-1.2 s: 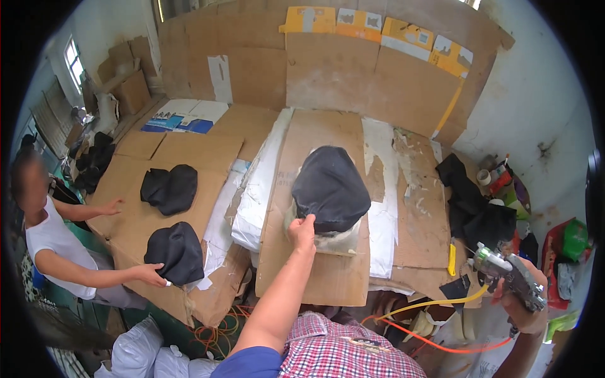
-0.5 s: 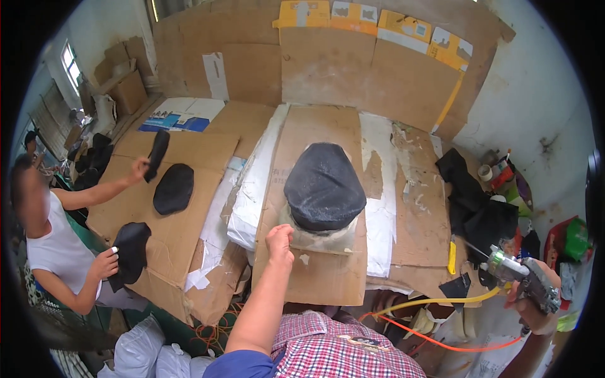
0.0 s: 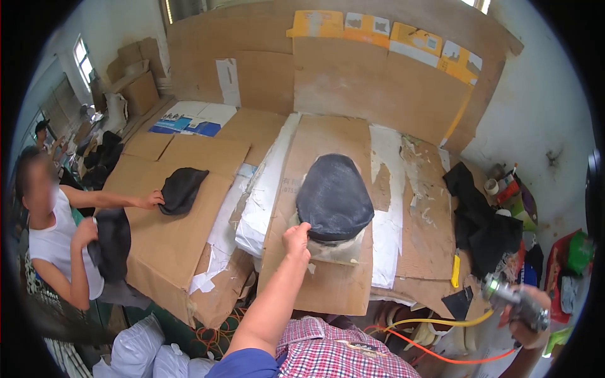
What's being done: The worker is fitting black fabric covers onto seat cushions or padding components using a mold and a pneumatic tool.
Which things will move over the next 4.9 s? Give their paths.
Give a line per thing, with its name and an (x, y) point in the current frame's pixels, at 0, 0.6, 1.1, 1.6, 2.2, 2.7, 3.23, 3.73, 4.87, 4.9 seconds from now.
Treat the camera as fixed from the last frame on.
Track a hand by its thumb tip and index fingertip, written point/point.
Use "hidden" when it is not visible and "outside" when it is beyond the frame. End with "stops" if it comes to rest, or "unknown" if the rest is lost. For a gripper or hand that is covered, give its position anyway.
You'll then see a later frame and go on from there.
black fabric seat cover: (335, 198) (219, 188) (169, 227) stops
metal pneumatic spray gun: (515, 300) (437, 276) (418, 269) (430, 236) (427, 241) stops
brown seat mold with white base: (334, 246) (334, 246) (334, 246) (334, 246) (334, 246) (347, 202) (343, 210) (438, 347) (477, 329) (476, 328)
left hand: (309, 224)/(305, 225) (167, 173)/(171, 174) (188, 295)/(190, 294) (197, 312)/(203, 314) (267, 218)/(266, 226) (304, 205)/(308, 214) (285, 220)/(292, 218) (380, 316)/(395, 312) (439, 281)/(437, 267) (440, 281)/(437, 268)
right hand: (508, 329)/(517, 289) (429, 296)/(435, 272) (410, 281)/(415, 264) (429, 241)/(439, 228) (360, 251)/(364, 244) (370, 243)/(371, 238) (364, 258)/(368, 249) outside (459, 336)/(456, 336) (459, 336)/(456, 335)

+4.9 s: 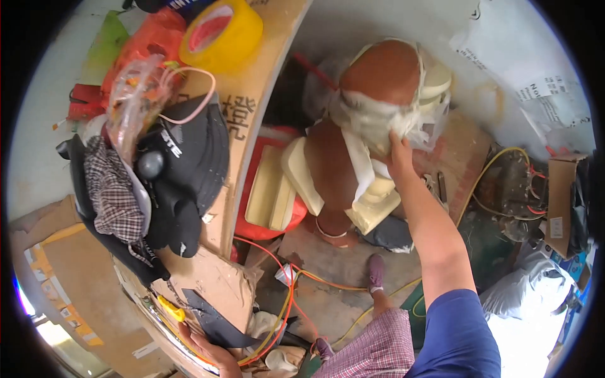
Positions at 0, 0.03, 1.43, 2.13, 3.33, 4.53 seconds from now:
metal pneumatic spray gun: (163, 320) (163, 320) (163, 320) (163, 320) (163, 320) outside
yellow utility knife: (171, 308) (171, 308) (174, 292) (188, 241) (188, 201) hidden
left hand: (193, 335)/(182, 324) (193, 336)/(182, 325) outside outside/(285, 376) (434, 377)/(436, 372) outside
right hand: (391, 130)/(391, 128) (391, 128)/(390, 127) (186, 294)/(174, 284) (213, 252)/(177, 235) (190, 275)/(189, 263) outside

